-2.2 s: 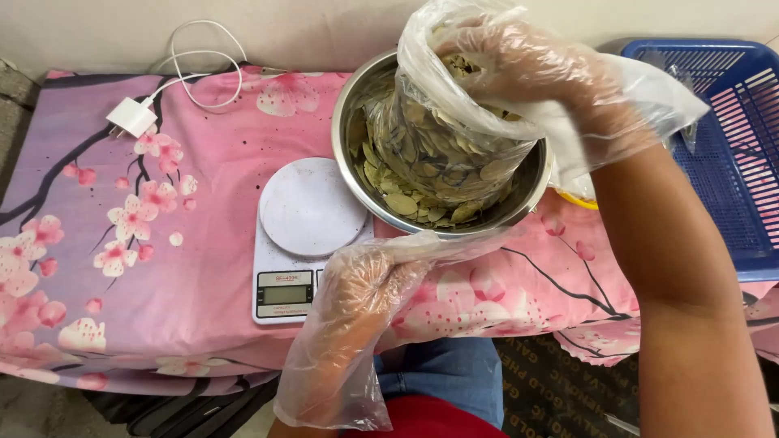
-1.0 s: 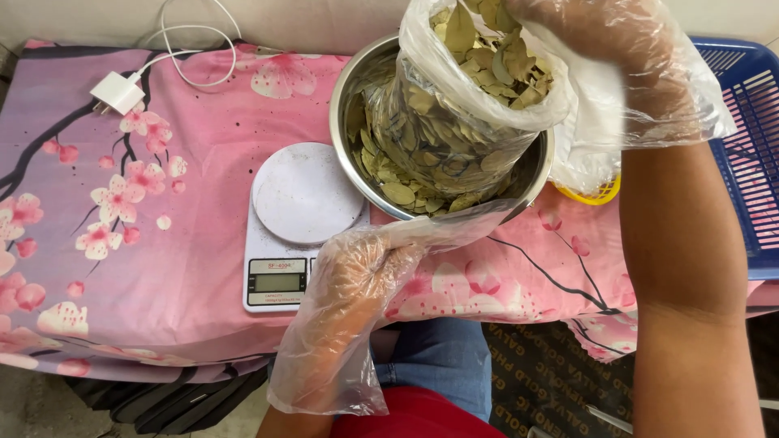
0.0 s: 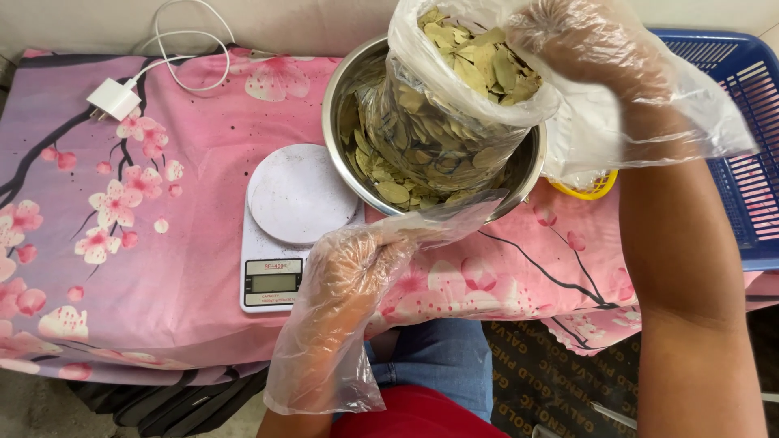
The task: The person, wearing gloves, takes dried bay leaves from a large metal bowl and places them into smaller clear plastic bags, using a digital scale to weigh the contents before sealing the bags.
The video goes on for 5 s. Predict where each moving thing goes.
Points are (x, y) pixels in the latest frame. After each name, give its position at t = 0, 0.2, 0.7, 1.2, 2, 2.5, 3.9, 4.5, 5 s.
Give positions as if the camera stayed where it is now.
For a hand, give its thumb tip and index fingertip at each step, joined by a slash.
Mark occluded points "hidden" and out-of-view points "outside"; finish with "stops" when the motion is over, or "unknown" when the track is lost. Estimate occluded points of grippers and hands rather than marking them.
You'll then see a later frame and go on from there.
bunch of dried bay leaves: hidden hidden hidden (504, 17) (503, 196) (505, 189) (480, 214) (486, 204) (467, 211)
left hand: (403, 249)/(406, 234) (402, 249)/(409, 231) (402, 243)/(415, 223) (400, 240)/(404, 228) (425, 248)/(430, 229) (422, 250)/(422, 229) (422, 245)/(418, 234) (411, 241)/(409, 233) (415, 242)/(413, 230)
right hand: (510, 26)/(511, 49) (500, 30)/(510, 51) (469, 58)/(473, 69) outside/(517, 11) (476, 231)/(453, 175) (496, 206)/(470, 166) (467, 255)/(458, 197) (495, 221)/(474, 186) (493, 219)/(467, 190)

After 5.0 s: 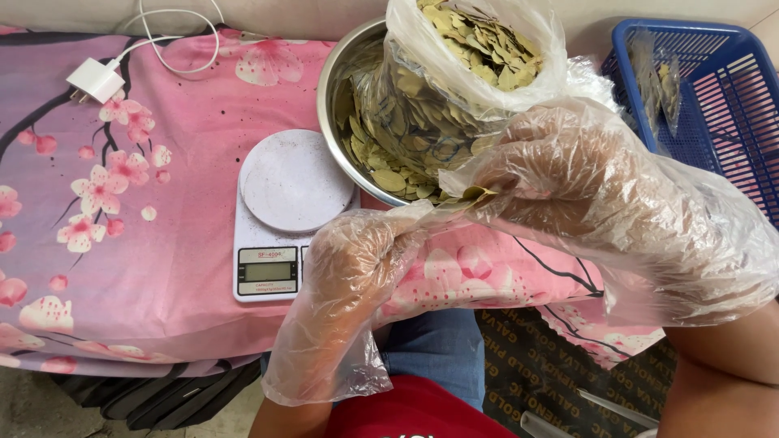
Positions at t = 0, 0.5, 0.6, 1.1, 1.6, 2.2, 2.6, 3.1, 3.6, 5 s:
small clear plastic bag: (448, 217) (449, 213) (450, 213) (446, 220) (453, 215) (444, 218) (442, 220) (447, 217) (451, 207) (463, 246)
bunch of dried bay leaves: (472, 198) (481, 177) (481, 179) (463, 194) (449, 200) (448, 199) (451, 202) (454, 204) (445, 201) (443, 244)
left hand: (416, 231)/(414, 219) (413, 230)/(415, 212) (414, 230)/(415, 211) (410, 231)/(412, 210) (407, 231)/(406, 214) (405, 234)/(407, 216) (407, 235)/(406, 220) (404, 238)/(403, 219) (405, 240)/(413, 215) (414, 259)/(432, 235)
right hand: (499, 206)/(471, 177) (476, 189)/(445, 163) (483, 197)/(454, 170) (492, 200)/(466, 178) (498, 185)/(465, 153) (463, 198)/(450, 176) (461, 187)/(459, 184) (489, 191)/(449, 151) (511, 222)/(475, 153) (517, 52)/(515, 29)

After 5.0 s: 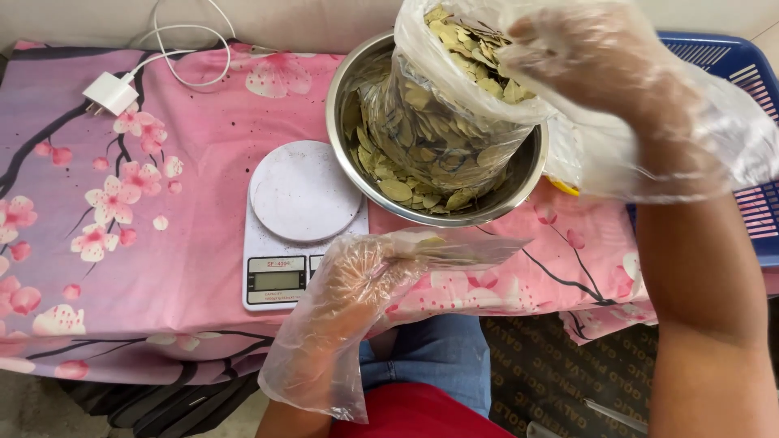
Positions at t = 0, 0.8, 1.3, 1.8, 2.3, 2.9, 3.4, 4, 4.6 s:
small clear plastic bag: (465, 252) (454, 233) (457, 216) (462, 217) (449, 218) (441, 220) (445, 214) (439, 210) (429, 233)
bunch of dried bay leaves: (446, 249) (444, 234) (434, 222) hidden hidden hidden hidden hidden hidden
bunch of dried bay leaves: hidden (497, 22) (502, 17) (493, 171) (468, 187) (453, 194) (446, 203) hidden hidden
left hand: (417, 264)/(434, 241) (410, 253)/(423, 232) (414, 242)/(430, 212) (426, 242)/(434, 215) (419, 242)/(425, 220) (409, 244)/(418, 218) (412, 238)/(421, 211) (407, 239)/(411, 223) (408, 249)/(418, 225)
right hand: (516, 62)/(514, 40) (515, 16)/(514, 17) (512, 7)/(514, 13) (498, 176)/(478, 146) (488, 203)/(469, 168) (458, 214)/(438, 177) (482, 192)/(463, 152) (474, 220)/(470, 198) (454, 245)/(411, 222)

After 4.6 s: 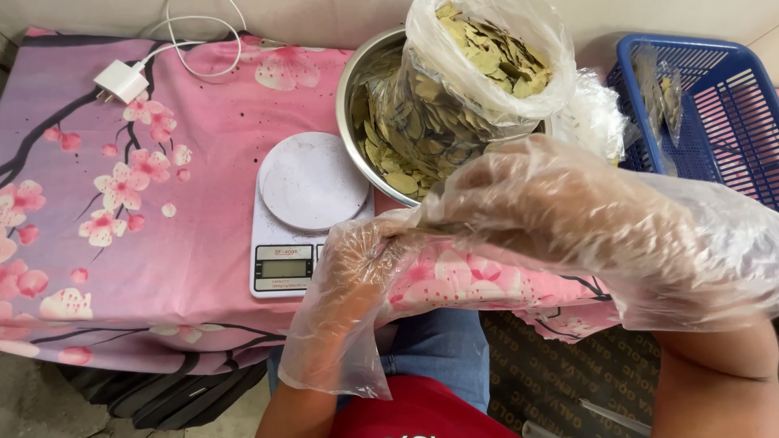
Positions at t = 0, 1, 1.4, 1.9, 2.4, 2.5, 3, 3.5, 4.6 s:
small clear plastic bag: (441, 224) (469, 247) (467, 240) (466, 239) (485, 254) (488, 258) (480, 252) (481, 249) (484, 212)
bunch of dried bay leaves: hidden hidden hidden hidden hidden (490, 57) (501, 32) hidden (555, 60)
left hand: (421, 239)/(430, 217) (446, 258)/(463, 236) (433, 256)/(441, 236) (429, 250)/(436, 230) (446, 265)/(451, 245) (446, 267)/(452, 247) (442, 273)/(448, 252) (447, 269)/(457, 249) (462, 238)/(473, 218)
right hand: (465, 236)/(424, 213) (539, 80)/(539, 74) (518, 72)/(528, 70) (514, 32)/(517, 41) (488, 83)/(475, 79) (492, 84)/(481, 72) (499, 55)/(497, 60) (508, 92)/(518, 68) (571, 63)/(578, 33)

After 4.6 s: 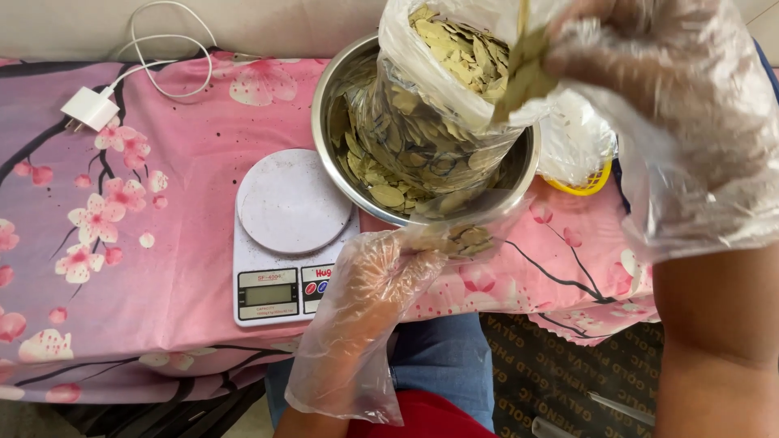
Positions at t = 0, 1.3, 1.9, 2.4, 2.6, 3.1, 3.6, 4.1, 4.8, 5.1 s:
small clear plastic bag: (465, 226) (479, 206) (476, 203) (468, 199) (470, 202) (474, 199) (475, 202) (468, 205) (447, 202) (418, 218)
bunch of dried bay leaves: (526, 67) (487, 166) (473, 146) (463, 147) (476, 151) (464, 145) (492, 161) (468, 191) hidden hidden
left hand: (443, 255)/(454, 232) (449, 236)/(448, 218) (454, 225)/(459, 211) (447, 230)/(457, 205) (448, 229)/(452, 207) (442, 232)/(450, 213) (445, 218)/(445, 212) (442, 238)/(449, 212) (427, 256)/(408, 192) (395, 262)/(390, 207)
right hand: (542, 70)/(548, 36) (584, 161)/(516, 151) (524, 215)/(515, 139) (518, 193)/(495, 170) (509, 156)/(446, 98) (499, 141)/(490, 128) (532, 168)/(499, 145) (489, 173)/(468, 140) (509, 177)/(510, 158) (463, 189)/(461, 158)

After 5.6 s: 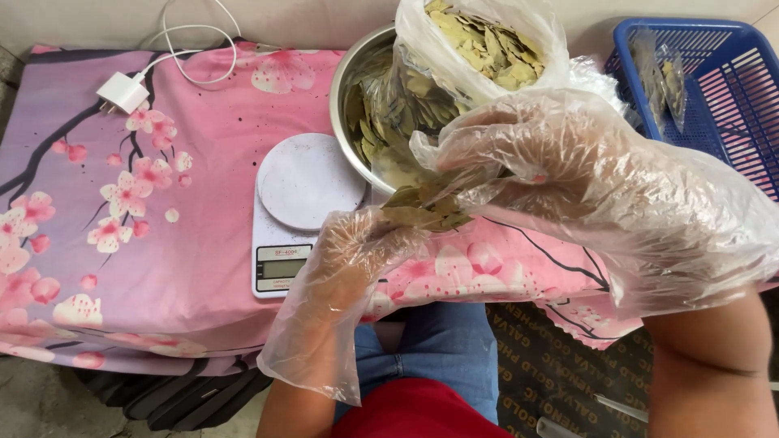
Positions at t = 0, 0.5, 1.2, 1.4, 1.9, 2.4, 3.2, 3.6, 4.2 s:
small clear plastic bag: (424, 195) (405, 210) (338, 203) (306, 193) (305, 190) (296, 201) (311, 204) (287, 187) (246, 186)
left hand: (422, 242)/(427, 218) (387, 241)/(377, 170) (308, 191)/(312, 186) (279, 176)/(278, 166) (269, 162)/(253, 135) (259, 165)/(239, 117) (262, 187)/(253, 202) (233, 169)/(236, 189) (175, 164)/(193, 158)
right hand: (473, 195)/(440, 162) (434, 206)/(422, 198) (357, 175)/(344, 169) (343, 151)/(302, 116) (330, 134)/(303, 117) (316, 134)/(285, 109) (368, 287)/(346, 248) (353, 301)/(331, 254) (345, 301)/(325, 259)

